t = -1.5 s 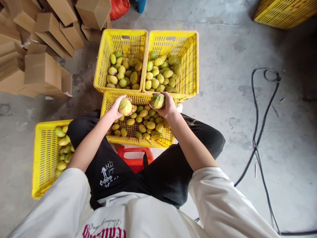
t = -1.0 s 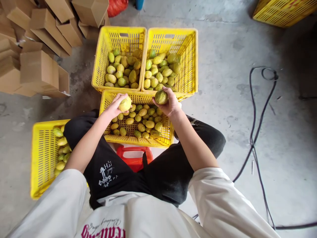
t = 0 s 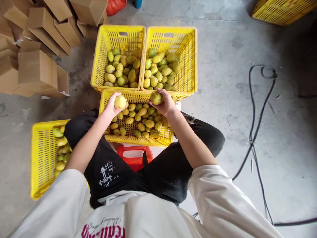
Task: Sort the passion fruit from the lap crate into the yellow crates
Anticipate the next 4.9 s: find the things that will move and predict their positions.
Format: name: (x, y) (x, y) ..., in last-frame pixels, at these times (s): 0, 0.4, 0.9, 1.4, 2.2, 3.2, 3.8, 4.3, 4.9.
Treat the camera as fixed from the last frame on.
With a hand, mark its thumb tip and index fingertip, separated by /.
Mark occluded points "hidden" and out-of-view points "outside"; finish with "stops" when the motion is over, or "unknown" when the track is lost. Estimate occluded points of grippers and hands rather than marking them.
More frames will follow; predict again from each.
pale yellow passion fruit: (120, 102) (122, 100) (118, 101) (122, 101) (128, 100) (123, 105) (123, 100) (128, 99) (126, 105)

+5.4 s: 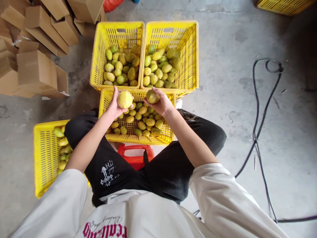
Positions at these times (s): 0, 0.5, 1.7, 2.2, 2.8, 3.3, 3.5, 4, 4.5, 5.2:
right hand: (148, 82)/(152, 88) (151, 83)/(152, 88) (146, 80)/(147, 90) (146, 80)/(147, 90) (147, 80)/(148, 89) (149, 81)/(149, 88) (146, 84)/(148, 90) (149, 81)/(150, 89) (152, 79)/(145, 90) (146, 81)/(145, 91)

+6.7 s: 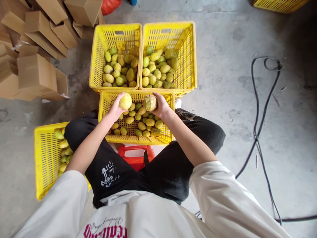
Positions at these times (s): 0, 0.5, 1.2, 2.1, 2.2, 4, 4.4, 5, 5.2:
scarred green passion fruit: (150, 102) (150, 101) (149, 99) (147, 102) (150, 95) hidden hidden hidden hidden
left hand: (125, 89)/(127, 93) (121, 86)/(127, 89) (118, 84)/(122, 87) (120, 94)/(125, 99) (120, 89)/(125, 92) (129, 125)/(138, 134) (114, 140)/(120, 131) (120, 148)/(124, 132) (121, 148)/(124, 133)
right hand: (150, 92)/(146, 93) (147, 81)/(146, 90) (144, 86)/(146, 89) (144, 89)/(143, 97) (150, 83)/(147, 90) (154, 117)/(152, 116) (139, 122)/(138, 121) (121, 107)/(122, 109) (120, 109)/(120, 112)

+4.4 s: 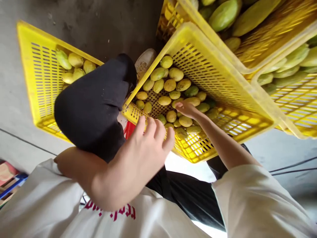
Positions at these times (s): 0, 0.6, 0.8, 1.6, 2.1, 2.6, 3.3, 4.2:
large yellow-green passion fruit: hidden (166, 75) (168, 84) (168, 101) (168, 115) (238, 166) (250, 138) (234, 123)
golden yellow passion fruit: hidden hidden hidden (141, 95) (168, 95) (231, 127) (212, 104) (208, 103)
left hand: (151, 142)/(165, 131) (154, 157)/(171, 139) (156, 158)/(170, 139) (150, 135)/(161, 122) (168, 102)/(160, 76) (300, 118)/(261, 105) (276, 77)/(242, 84) (240, 102)/(218, 86)
right hand: (174, 106)/(175, 105) (166, 65)/(164, 69) (165, 71)/(162, 75) (142, 99)/(144, 94) (166, 106)/(164, 96) (256, 175)/(255, 136) (292, 146)/(258, 117) (256, 127)/(245, 105)

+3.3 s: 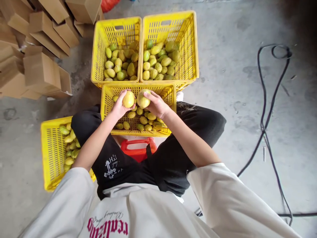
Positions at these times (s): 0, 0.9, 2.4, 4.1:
left hand: (126, 83)/(130, 89) (133, 92)/(123, 94) (128, 89)/(126, 95) (128, 94)/(129, 97)

